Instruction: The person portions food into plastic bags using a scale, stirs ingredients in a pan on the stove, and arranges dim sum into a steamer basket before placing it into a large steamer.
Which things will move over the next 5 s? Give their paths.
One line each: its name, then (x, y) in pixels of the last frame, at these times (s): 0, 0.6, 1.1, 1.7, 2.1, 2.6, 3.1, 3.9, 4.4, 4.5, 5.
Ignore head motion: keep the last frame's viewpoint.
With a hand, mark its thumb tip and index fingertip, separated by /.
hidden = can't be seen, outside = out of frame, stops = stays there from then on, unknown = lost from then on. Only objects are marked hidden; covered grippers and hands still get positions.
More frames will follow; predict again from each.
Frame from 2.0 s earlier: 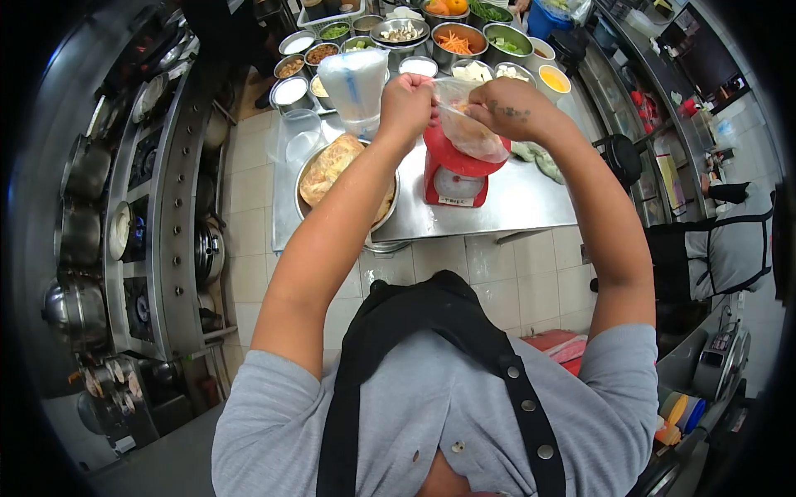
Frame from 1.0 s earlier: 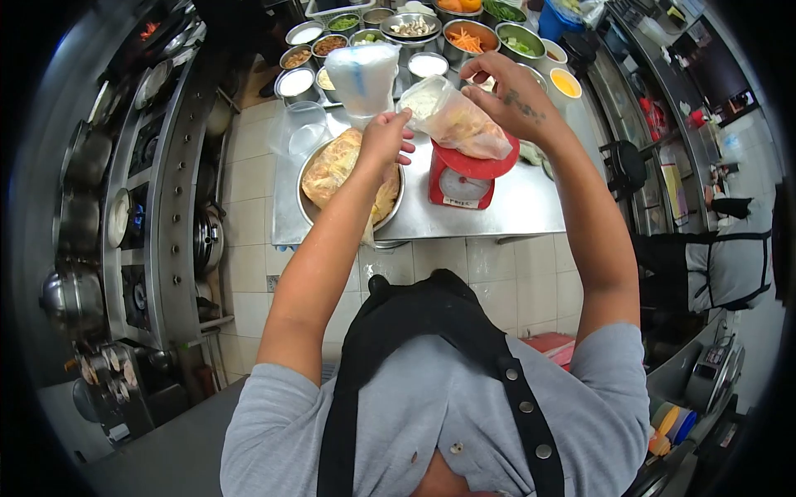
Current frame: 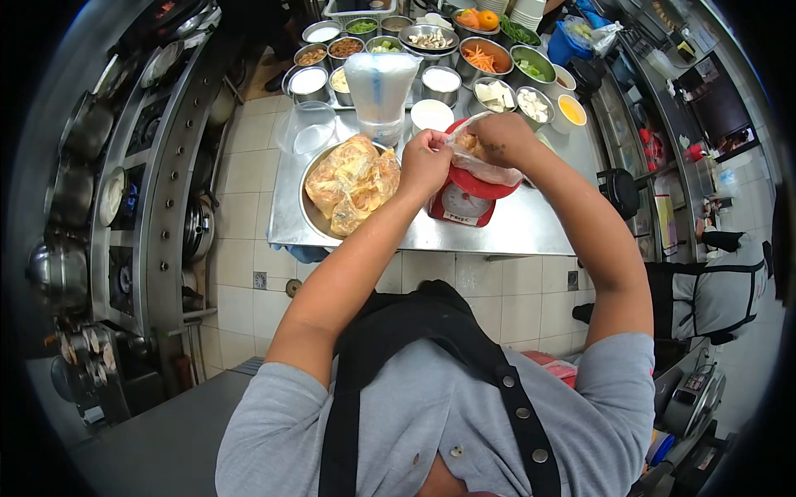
clear plastic portion bag of chicken: (480, 159) (477, 153) (492, 158) (492, 164) (489, 162) (490, 169) (491, 169) (498, 171) stops
small raw chicken piece: hidden hidden (487, 127) (486, 133) (481, 136) (483, 140) (489, 142) (501, 141) (508, 133) (510, 133) (512, 120)
left hand: (452, 145)/(447, 141) (466, 158)/(454, 132) (478, 147)/(473, 135) (478, 140)/(480, 137) (474, 149)/(477, 144) (479, 147)/(477, 143) (480, 143)/(480, 141) (492, 159)/(485, 147) (497, 154)/(492, 143) (496, 153)/(491, 143) (490, 152)/(483, 136)
right hand: (484, 144)/(483, 142) (476, 154)/(476, 146) (499, 127)/(502, 129) (495, 145)/(486, 122) (501, 140)/(489, 134) (494, 140)/(493, 136) (499, 149)/(500, 150) (510, 143)/(520, 142) (525, 132)/(526, 130) (527, 132)/(527, 128) (529, 121)/(535, 118)

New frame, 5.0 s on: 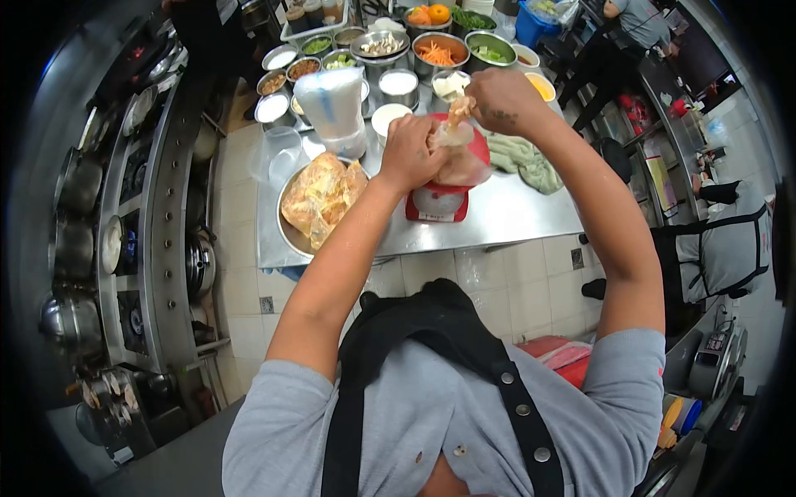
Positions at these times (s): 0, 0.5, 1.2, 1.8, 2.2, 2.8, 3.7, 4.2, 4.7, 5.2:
clear plastic portion bag of chicken: (459, 159) (459, 163) (453, 158) (441, 154) (445, 153) (449, 161) (438, 167) (445, 157) (439, 154) (447, 152)
small raw chicken piece: (460, 109) (463, 113) (553, 85) (553, 154) (517, 125) (481, 112) (386, 131) (398, 119) (359, 129) (375, 113)
left hand: (444, 147)/(435, 132) (443, 140)/(443, 136) (444, 142)/(431, 129) (394, 121)/(390, 136) (414, 120)/(402, 118) (416, 163)/(411, 157) (392, 137)/(381, 121) (414, 129)/(405, 111) (377, 126)/(363, 118) (382, 112)/(380, 100)
right hand: (477, 107)/(483, 103) (489, 102)/(488, 99) (565, 83)/(565, 78) (561, 155)/(548, 142) (532, 118)/(506, 106) (483, 111)/(471, 95) (410, 141)/(403, 126) (442, 124)/(456, 122) (443, 131)/(446, 115) (441, 124)/(429, 83)

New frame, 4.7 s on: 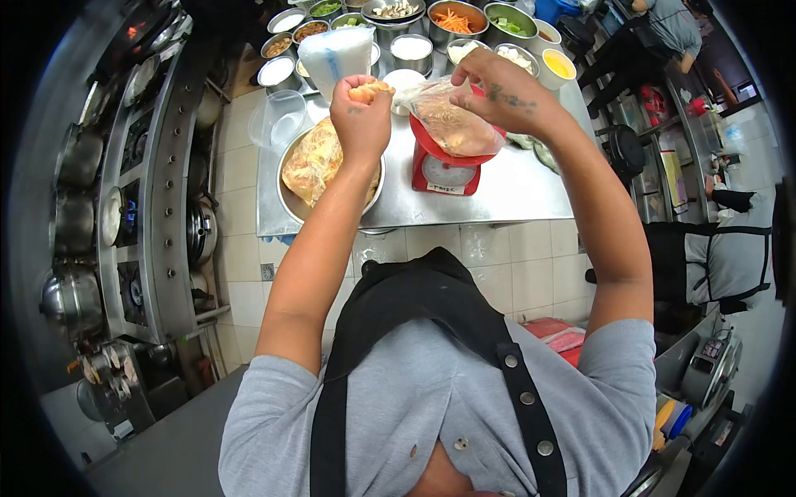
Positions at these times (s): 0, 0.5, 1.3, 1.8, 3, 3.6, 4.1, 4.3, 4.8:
clear plastic portion bag of chicken: (455, 122) (460, 120) (467, 111) (547, 128) hidden hidden hidden (527, 151) (527, 151)
clear plastic bag with blue print: hidden hidden hidden hidden (325, 64) (315, 59) (197, 23) (243, 111) (326, 146)
small raw chicken piece: (367, 92) (385, 74) (309, 132) (323, 139) (249, 163) (242, 157) (235, 161) (248, 165) (289, 147)
left hand: (387, 89)/(371, 80) (393, 73)/(391, 61) (313, 128)/(314, 117) (332, 128)/(329, 118) (252, 157)/(253, 153) (246, 153)/(251, 149) (235, 146)/(241, 140) (254, 149)/(259, 145) (288, 111)/(306, 129)
right hand: (460, 98)/(464, 81) (457, 90)/(447, 46) (479, 79)/(476, 76) (568, 110)/(558, 99) (360, 32)/(364, 31) (329, 22)/(340, 20) (266, 32)/(263, 25) (312, 180)/(306, 175) (363, 167)/(358, 153)

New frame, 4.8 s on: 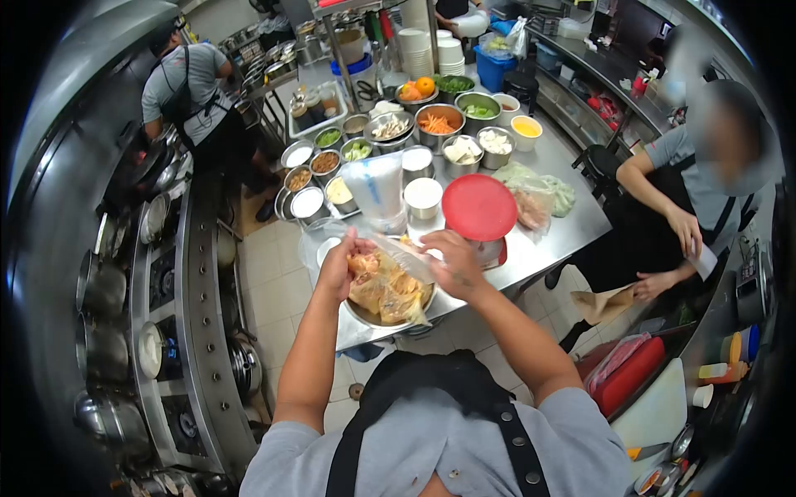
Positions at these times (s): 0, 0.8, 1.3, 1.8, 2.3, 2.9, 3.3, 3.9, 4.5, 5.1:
clear plastic bag with blue print: (396, 253) (394, 260) (377, 259) (364, 275) (382, 287) hidden hidden (307, 281) (343, 270) (327, 274)
small raw chicken piece: (361, 262) hidden hidden (355, 254) hidden hidden hidden (310, 289) hidden hidden
raw chicken piece: hidden hidden hidden hidden hidden hidden hidden hidden (362, 231) (330, 280)
left hand: (354, 232)/(370, 245) (373, 257)/(377, 259) (353, 241)/(347, 250) (348, 260)/(363, 244) (375, 258)/(381, 230) (325, 242)/(330, 226) (299, 238)/(298, 246) (297, 247)/(297, 251) (337, 230)/(340, 236) (318, 234)/(326, 242)
right hand: (431, 262)/(425, 252) (423, 274)/(421, 252) (406, 239)/(413, 241) (368, 249)/(372, 254) (378, 258)/(385, 256) (395, 288)/(397, 283) (387, 278)/(387, 281) (389, 293)/(399, 287) (354, 233)/(352, 227) (409, 295)/(410, 291)

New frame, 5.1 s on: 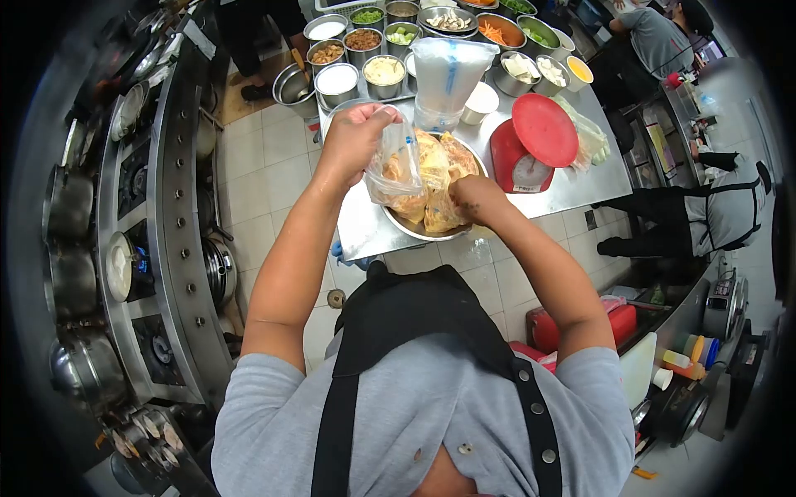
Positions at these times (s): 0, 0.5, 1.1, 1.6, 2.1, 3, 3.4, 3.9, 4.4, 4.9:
clear plastic bag with blue print: (394, 163) (397, 165) (397, 167) (400, 173) (404, 173) (412, 161) (406, 154) (572, 104) (550, 119) (540, 113)
pale raw chicken piece: hidden hidden hidden hidden hidden (488, 115) (422, 144) hidden hidden hidden
left hand: (393, 109)/(400, 121) (395, 115)/(400, 126) (389, 120)/(397, 132) (391, 121)/(399, 132) (399, 121)/(406, 132) (413, 106)/(419, 117) (414, 103)/(422, 116) (600, 47)/(596, 60) (560, 78)/(555, 86) (474, 143)/(458, 122)
right hand: (462, 204)/(462, 199) (452, 212)/(453, 210) (466, 198)/(473, 200) (468, 182)/(469, 181) (465, 180)/(470, 175) (496, 127)/(484, 106) (427, 164)/(432, 149) (560, 197)/(555, 193) (477, 206)/(477, 194) (469, 183)/(467, 183)

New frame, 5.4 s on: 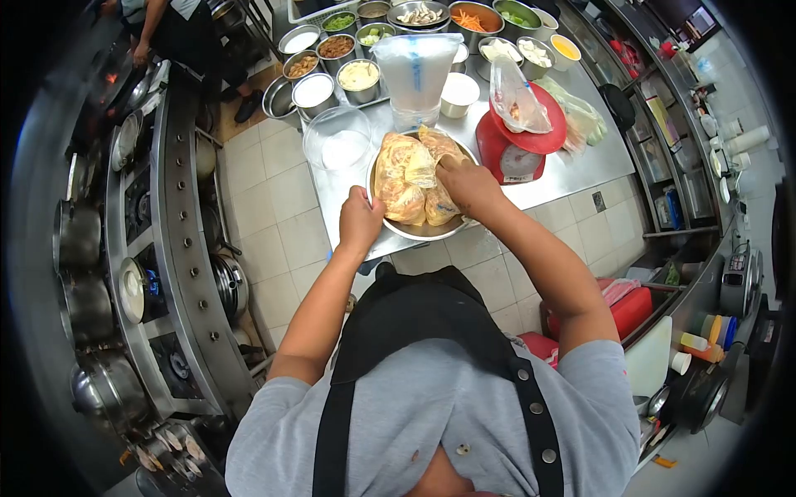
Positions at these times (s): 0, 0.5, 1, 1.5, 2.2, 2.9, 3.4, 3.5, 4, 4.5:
clear plastic bag with blue print: (517, 99) (517, 99) (517, 99) (517, 99) (517, 99) (513, 99) (522, 103) (518, 103) (511, 102) (626, 126)
long raw chicken piece: hidden hidden hidden (440, 166) (470, 155) (525, 96) (530, 107) (527, 105) hidden hidden
left hand: (377, 198)/(367, 199) (373, 210)/(362, 208) (372, 209)/(362, 208) (373, 209)/(363, 208) (402, 148)/(399, 143) (501, 70)/(500, 71) (500, 78)/(497, 77) (490, 85)/(485, 78) (517, 94)/(520, 82) (294, 190)/(289, 183)
right hand: (451, 182)/(450, 179) (458, 177)/(461, 175) (440, 179)/(439, 169) (441, 175)/(444, 165) (484, 151)/(472, 141) (537, 105)/(537, 90) (552, 98)/(557, 81) (553, 111)/(566, 83) (519, 102)/(532, 78) (648, 104)/(646, 108)

